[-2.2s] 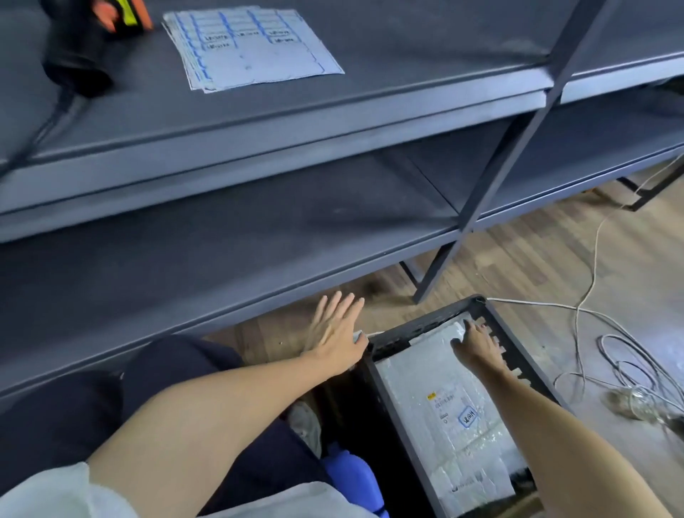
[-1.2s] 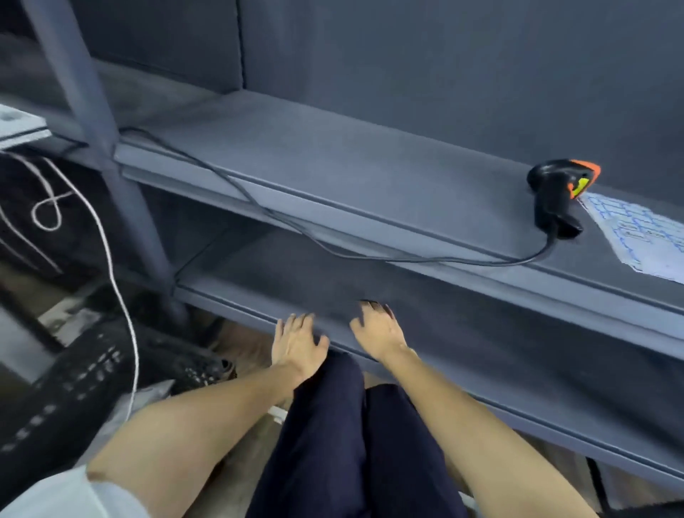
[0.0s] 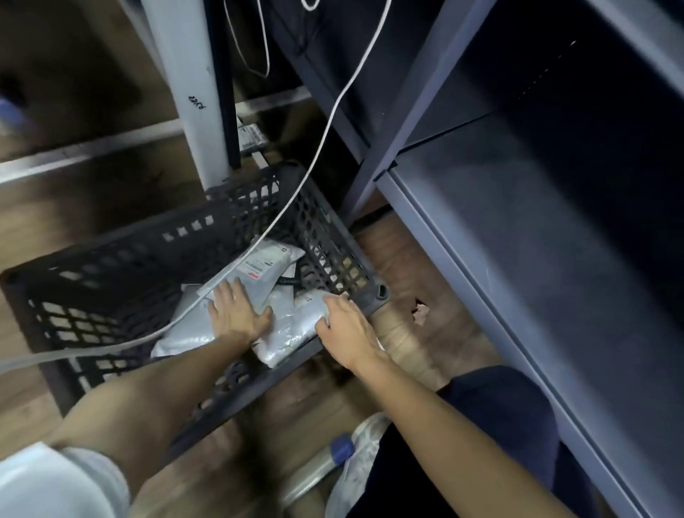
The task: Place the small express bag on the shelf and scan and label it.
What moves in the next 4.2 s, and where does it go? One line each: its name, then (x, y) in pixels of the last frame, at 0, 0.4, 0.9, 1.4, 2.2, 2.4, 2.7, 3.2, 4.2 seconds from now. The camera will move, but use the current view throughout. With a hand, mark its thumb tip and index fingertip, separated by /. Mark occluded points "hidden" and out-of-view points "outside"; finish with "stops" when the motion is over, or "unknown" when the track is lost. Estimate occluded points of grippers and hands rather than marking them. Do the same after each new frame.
bubble wrap package: (254, 276) (251, 280) (263, 282) (302, 296) (410, 308) (442, 242) (601, 1) hidden hidden
left hand: (269, 305)/(232, 278) (258, 307)/(216, 293) (265, 296)/(215, 299) (289, 301)/(303, 298) (419, 325)/(373, 303) (458, 277)/(408, 246) (592, 142)/(493, 40) unknown
right hand: (324, 316)/(327, 297) (319, 317)/(321, 295) (332, 314)/(334, 293) (353, 310)/(357, 289) (506, 293)/(503, 269) (585, 267)/(569, 234) outside unknown

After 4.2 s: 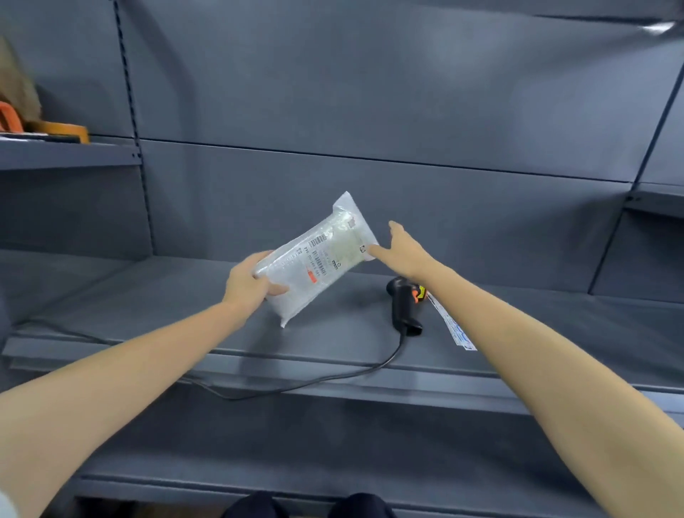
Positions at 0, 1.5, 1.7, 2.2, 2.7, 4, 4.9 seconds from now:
bubble wrap package: (316, 258) (347, 250) (343, 249) (337, 248) (332, 246) (342, 273) (341, 294)
black and orange barcode scanner: (406, 303) (410, 291) (412, 290) (377, 276) (359, 281) (402, 287) (396, 276)
blue-bordered label sheet: (454, 326) (454, 326) (454, 326) (454, 326) (454, 326) (454, 326) (489, 319)
left hand: (284, 292)/(277, 254) (325, 296)/(317, 271) (324, 297)/(316, 273) (321, 298)/(318, 276) (322, 299)/(317, 276) (330, 293)/(324, 286) (326, 309)/(315, 301)
right hand: (368, 247)/(391, 223) (391, 298)/(421, 295) (398, 304)/(420, 299) (363, 289)/(365, 291) (348, 302)/(350, 305) (400, 304)/(423, 299) (506, 335)/(531, 342)

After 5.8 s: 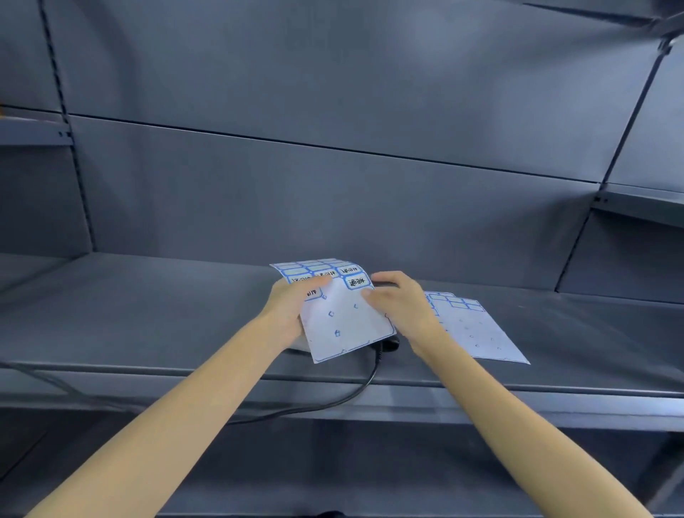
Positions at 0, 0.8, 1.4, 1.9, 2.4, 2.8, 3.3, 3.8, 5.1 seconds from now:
bubble wrap package: (300, 344) (300, 344) (300, 344) (300, 344) (300, 344) (300, 344) (313, 314) (311, 309) outside
blue-bordered label sheet: (337, 307) (322, 312) (294, 305) (222, 299) (220, 299) (319, 257) (473, 314) (463, 324) (465, 326)
small handwritten sticker: (357, 282) (346, 283) (342, 277) (309, 291) (288, 312) (301, 312) (312, 311) (307, 312) outside
small handwritten sticker: (312, 294) (305, 298) (274, 298) (194, 295) (188, 294) (300, 258) (449, 313) (447, 321) (449, 321)
left hand: (332, 280)/(332, 275) (325, 288)/(323, 282) (290, 286)/(286, 273) (216, 282)/(216, 272) (211, 280)/(212, 270) (323, 245)/(314, 222) (301, 306)/(274, 303) (299, 309)/(265, 301) (668, 491)/(627, 438)
right hand: (364, 291)/(369, 280) (349, 287)/(347, 285) (355, 276)/(348, 277) (315, 289)/(318, 295) (299, 324)/(290, 324) (350, 253)/(341, 262) (498, 315)/(506, 325) (499, 327)/(499, 321) outside

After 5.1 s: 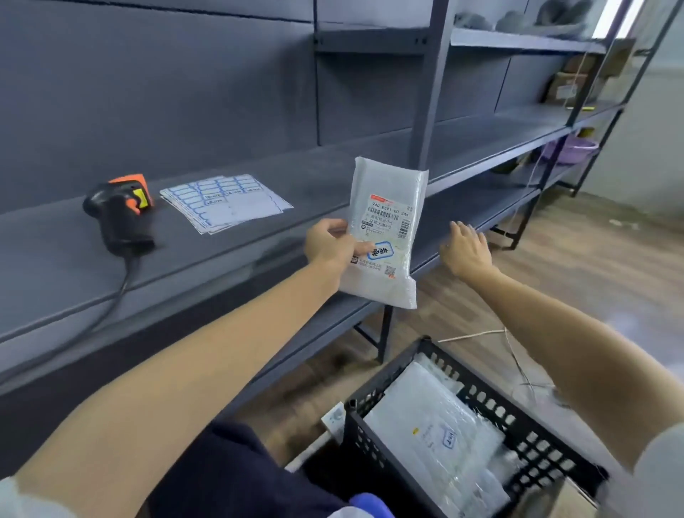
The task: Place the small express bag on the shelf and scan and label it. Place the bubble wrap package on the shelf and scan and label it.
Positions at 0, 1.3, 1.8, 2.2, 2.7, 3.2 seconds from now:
bubble wrap package: (384, 233) (430, 396) (418, 448) (421, 448) (418, 469) hidden
small handwritten sticker: (381, 251) (444, 409) (435, 455) (432, 453) (426, 475) hidden
left hand: (374, 246)/(352, 227) (391, 406)/(386, 395) (357, 398)/(357, 382) (347, 388)/(341, 370) (265, 377)/(251, 357) (38, 498)/(12, 491)
right hand: (443, 241)/(453, 226) (431, 395)/(427, 386) (408, 440)/(416, 426) (420, 427)/(420, 428) (295, 357)/(297, 336) (55, 467)/(57, 442)

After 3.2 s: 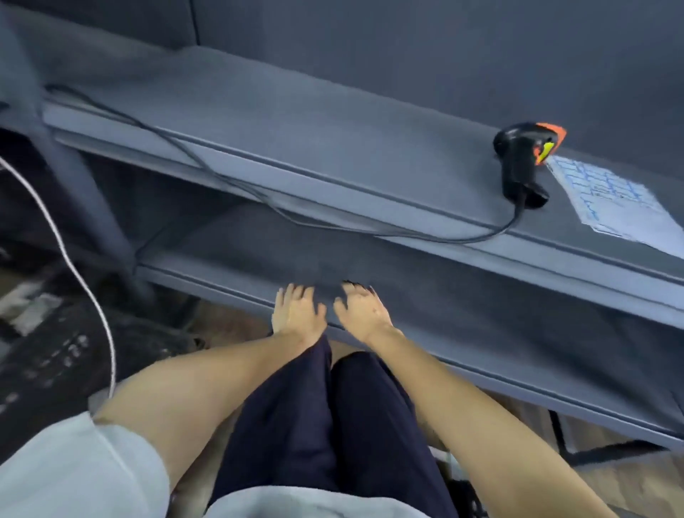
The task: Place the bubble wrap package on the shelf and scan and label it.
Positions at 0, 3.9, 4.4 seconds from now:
left hand: (319, 302)/(309, 284) outside (294, 20)/(273, 39)
right hand: (340, 296)/(345, 280) (286, 24)/(296, 36) (433, 46)/(434, 55)

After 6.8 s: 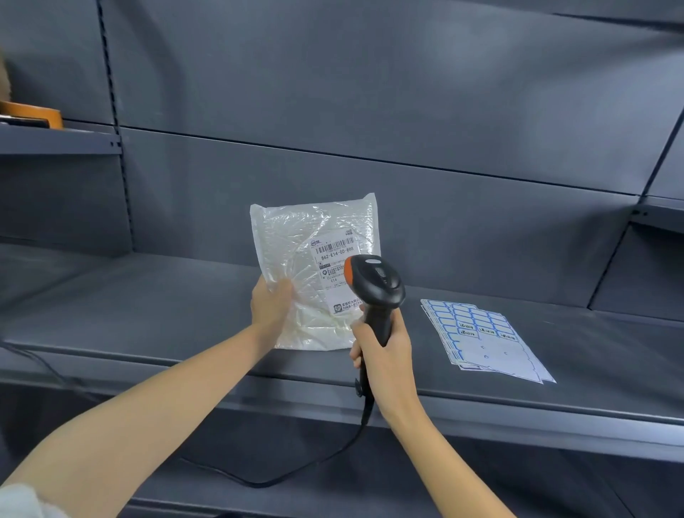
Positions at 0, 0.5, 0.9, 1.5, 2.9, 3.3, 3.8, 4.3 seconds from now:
white plastic express bag: (317, 271) (321, 306) (326, 312) (317, 323) stops
black and orange barcode scanner: (375, 310) (422, 314) (408, 311) (411, 306) stops
blue-bordered label sheet: (492, 340) (492, 340) (492, 340) (491, 338) (357, 297) (353, 288) (360, 295) (317, 282)
small handwritten sticker: (468, 333) (468, 333) (468, 333) (470, 332) (349, 303) (350, 302) (350, 306) (354, 299)
left hand: (285, 286)/(291, 276) (288, 296)/(267, 290) (317, 293)/(286, 277) (322, 304)/(284, 301) (341, 282)/(345, 277) (343, 281)/(347, 276) (344, 283)/(347, 274) (301, 272)/(302, 261)
right hand: (354, 325)/(358, 316) (401, 318)/(416, 322) (389, 318)/(408, 318) (490, 332)/(504, 338) (367, 296)/(367, 283) (347, 299)/(363, 288) (354, 299)/(361, 292) (366, 296)/(369, 297)

